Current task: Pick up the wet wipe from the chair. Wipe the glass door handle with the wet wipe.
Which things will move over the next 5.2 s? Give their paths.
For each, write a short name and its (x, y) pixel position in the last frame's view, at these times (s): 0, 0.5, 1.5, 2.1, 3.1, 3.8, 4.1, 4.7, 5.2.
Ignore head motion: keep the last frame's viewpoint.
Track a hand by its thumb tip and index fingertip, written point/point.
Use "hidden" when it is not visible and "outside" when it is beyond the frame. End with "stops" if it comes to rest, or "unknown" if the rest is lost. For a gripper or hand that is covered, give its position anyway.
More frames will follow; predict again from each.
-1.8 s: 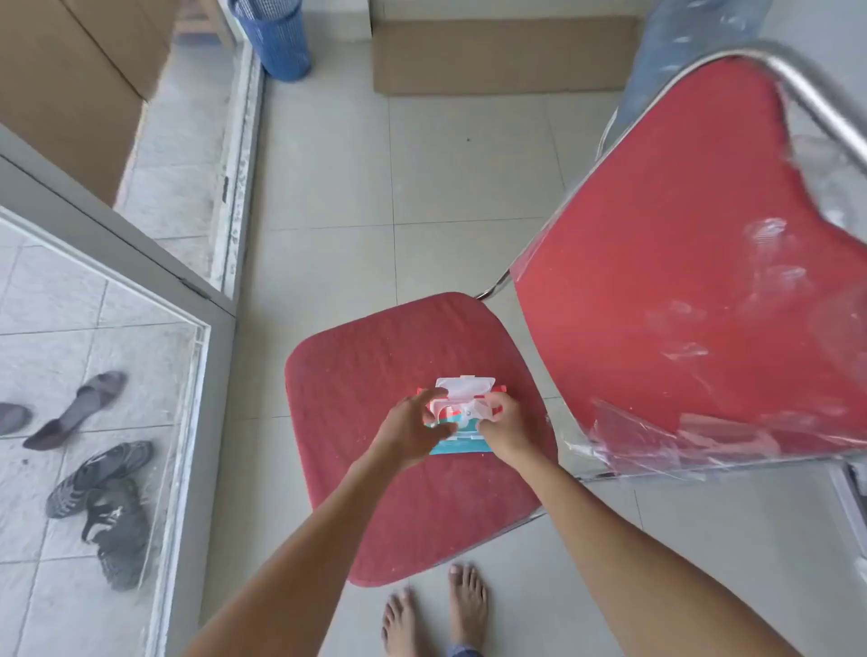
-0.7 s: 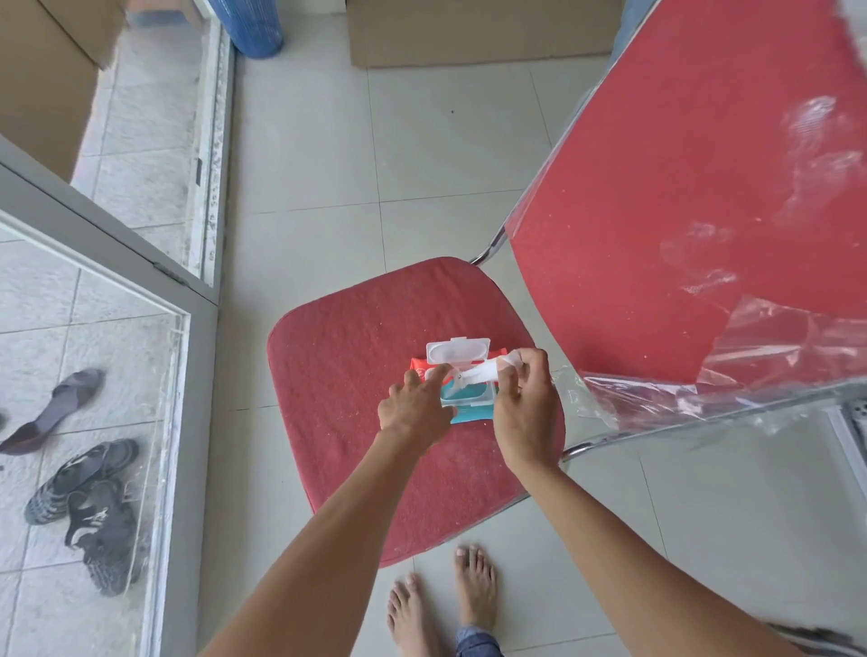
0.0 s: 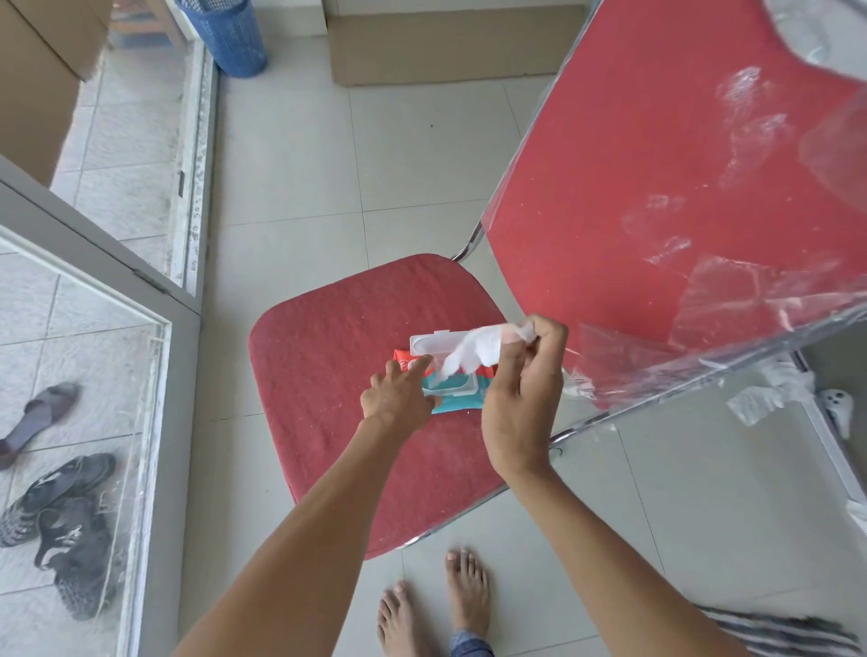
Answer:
white wet wipe: (477, 347) (454, 330) hidden hidden hidden hidden hidden hidden hidden
left hand: (436, 395)/(429, 351) (469, 386)/(452, 301) unknown
right hand: (516, 335)/(513, 334) (461, 312)/(459, 307) unknown

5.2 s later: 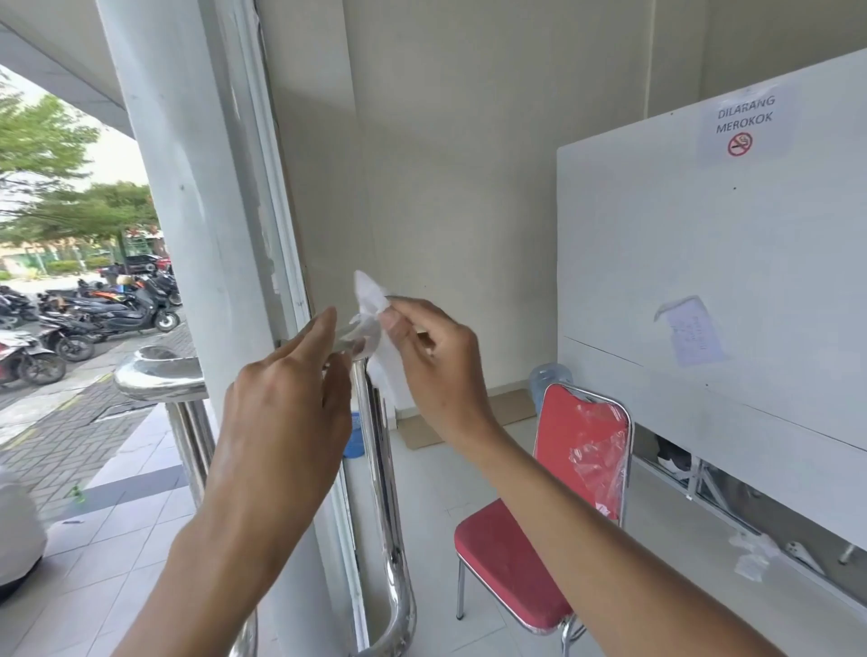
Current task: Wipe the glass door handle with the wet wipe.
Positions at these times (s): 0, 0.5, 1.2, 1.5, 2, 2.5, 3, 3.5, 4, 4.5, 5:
white wet wipe: (378, 339) (368, 307) (390, 390) (392, 410) (370, 390) (368, 424) (388, 439) (401, 461) (398, 501) (411, 552) (387, 543)
left hand: (343, 356)/(343, 303) (367, 320)/(376, 285) (354, 318)/(359, 321) (362, 320)/(388, 294) (358, 332)/(392, 303) (392, 329)/(415, 304) (387, 403)/(401, 377) (377, 391)/(373, 363) (379, 426)/(371, 404) (377, 455)/(384, 448) (364, 489)/(376, 493)
right hand: (391, 312)/(376, 303) (378, 304)/(360, 305) (380, 340)/(369, 359) (386, 358)/(380, 379) (370, 358)/(368, 337) (369, 386)/(367, 377) (378, 396)/(362, 390) (375, 407)/(351, 426) (396, 469)/(391, 489) (404, 535)/(406, 539) (405, 562)/(389, 553)

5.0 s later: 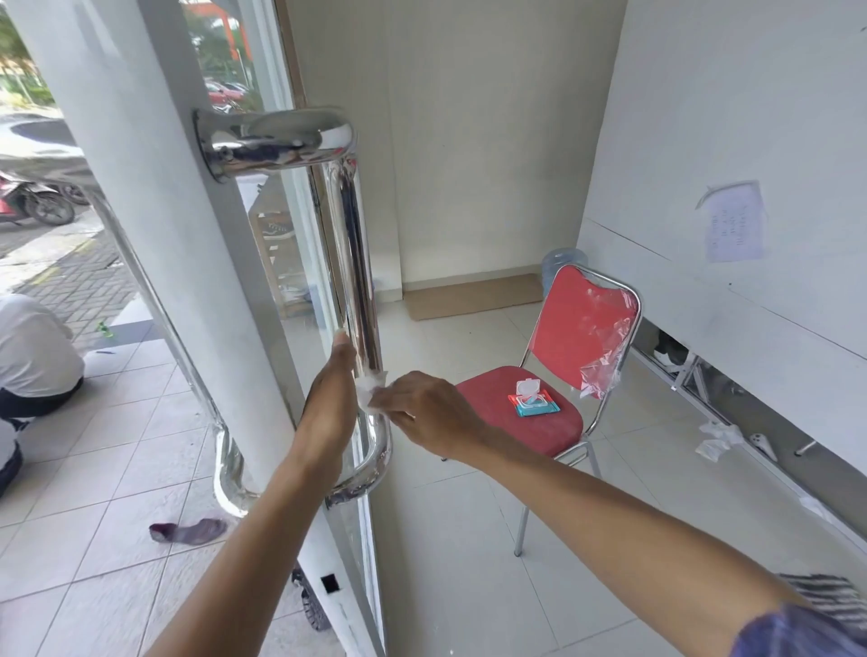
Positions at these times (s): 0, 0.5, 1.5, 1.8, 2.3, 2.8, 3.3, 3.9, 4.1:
white wet wipe: (368, 390) (371, 424) (356, 474) (339, 498) (357, 497) (395, 444) (363, 469) (377, 428) (383, 417)
left hand: (339, 332)/(357, 340) (339, 368)/(353, 372) (320, 453)/(341, 446) (310, 462)/(328, 449) (324, 456)/(328, 428) (334, 450)/(342, 429) (333, 456)/(344, 429) (318, 420)/(371, 427) (313, 414)/(335, 412)
right hand: (386, 408)/(370, 399) (388, 433)/(366, 428) (372, 495)/(359, 493) (346, 505)/(330, 491) (364, 496)/(353, 482) (405, 444)/(393, 439) (369, 464)/(371, 447) (364, 439)/(379, 426) (377, 430)/(386, 417)

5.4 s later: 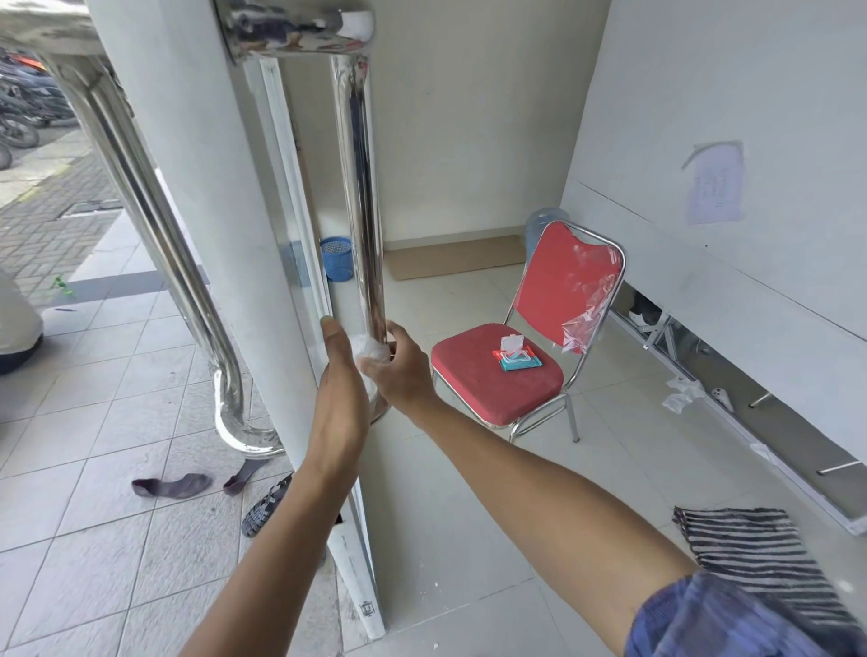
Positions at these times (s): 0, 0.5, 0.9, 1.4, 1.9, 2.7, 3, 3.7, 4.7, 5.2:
white wet wipe: (368, 355) (339, 263) (349, 290) (361, 262) (375, 316) (379, 274) (372, 269) (360, 260) (314, 7) (347, 1)
left hand: (335, 323)/(385, 323) (332, 310)/(343, 307) (335, 291)/(355, 279) (343, 246)/(372, 239) (344, 290)/(377, 293) (312, 226)/(358, 219) (322, 229)/(357, 220) (309, 232)/(333, 235) (290, 114)/(300, 89) (277, 59)/(285, 45)
right hand: (357, 360)/(380, 325) (347, 266)/(381, 218) (348, 291)/(370, 253) (340, 271)/(364, 230) (389, 295)/(383, 279) (399, 268)/(400, 254) (389, 261)/(395, 246) (384, 257)/(361, 237) (333, 70)/outside (388, 62)/outside

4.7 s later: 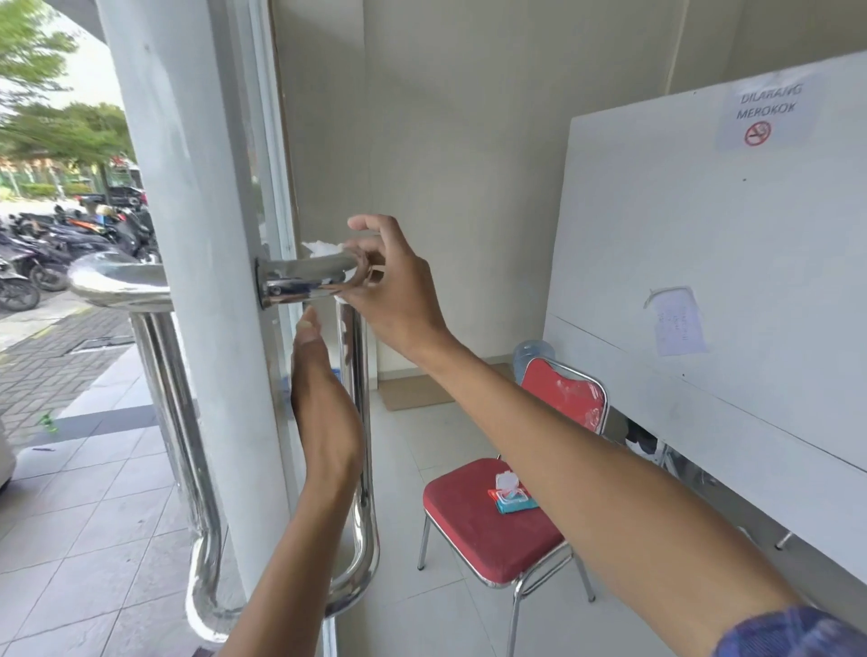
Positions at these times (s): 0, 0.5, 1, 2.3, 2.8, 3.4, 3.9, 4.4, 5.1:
white wet wipe: (325, 251) (348, 253) (352, 254) (320, 257) (320, 261) (341, 317) (383, 408) (381, 509) (344, 589)
left hand: (299, 330)/(309, 302) (294, 315)/(301, 286) (286, 299)/(318, 260) (201, 243)/(286, 244) (259, 276)/(317, 269) (332, 335)/(363, 321) (366, 395)/(365, 374) (394, 434)/(395, 419) (324, 576)/(331, 581)
right hand: (335, 288)/(356, 231) (377, 286)/(330, 223) (386, 273)/(341, 214) (344, 255)/(301, 208) (338, 248)/(298, 213) (362, 327)/(361, 293) (390, 401)/(384, 368) (408, 438)/(390, 416) (339, 573)/(342, 570)

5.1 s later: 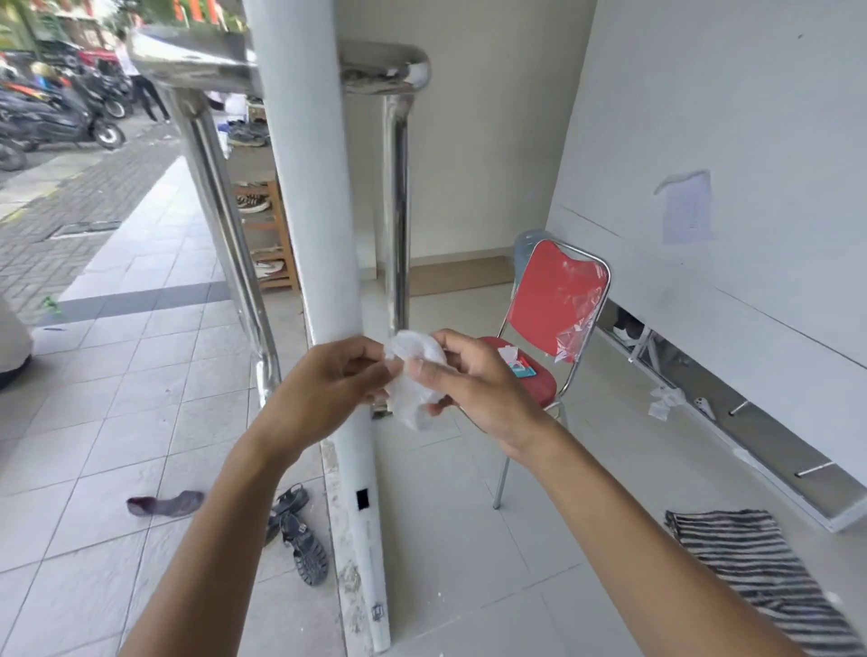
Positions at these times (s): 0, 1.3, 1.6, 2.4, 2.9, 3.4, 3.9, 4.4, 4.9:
white wet wipe: (412, 377) (229, 431) (229, 416) (261, 443) (269, 437) (307, 411) (294, 417) (291, 420) (259, 413)
left hand: (396, 364)/(399, 372) (231, 387)/(242, 415) (231, 378)/(240, 393) (213, 369)/(209, 369) (210, 367)/(221, 369) (223, 374)/(220, 374) (224, 385)/(237, 387) (219, 395)/(232, 396) (217, 389)/(238, 394)
right hand: (408, 364)/(408, 364) (255, 427)/(262, 422) (244, 406)/(238, 403) (253, 458)/(284, 425) (272, 427)/(266, 429) (305, 423)/(308, 420) (284, 446)/(288, 425) (280, 434)/(298, 406) (250, 427)/(274, 391)

